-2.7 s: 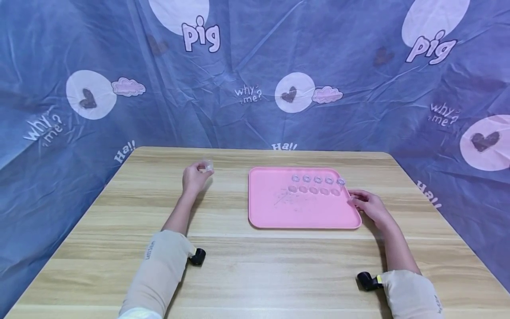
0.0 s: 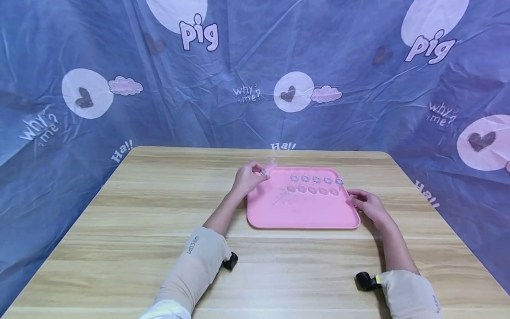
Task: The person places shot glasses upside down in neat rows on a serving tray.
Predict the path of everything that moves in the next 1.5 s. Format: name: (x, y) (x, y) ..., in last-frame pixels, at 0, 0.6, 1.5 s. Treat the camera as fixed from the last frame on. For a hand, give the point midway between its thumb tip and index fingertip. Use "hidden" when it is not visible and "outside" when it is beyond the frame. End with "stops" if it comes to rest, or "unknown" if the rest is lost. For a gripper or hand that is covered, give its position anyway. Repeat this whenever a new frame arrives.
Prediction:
clear shot glass: (269, 167) (273, 168) (272, 178)

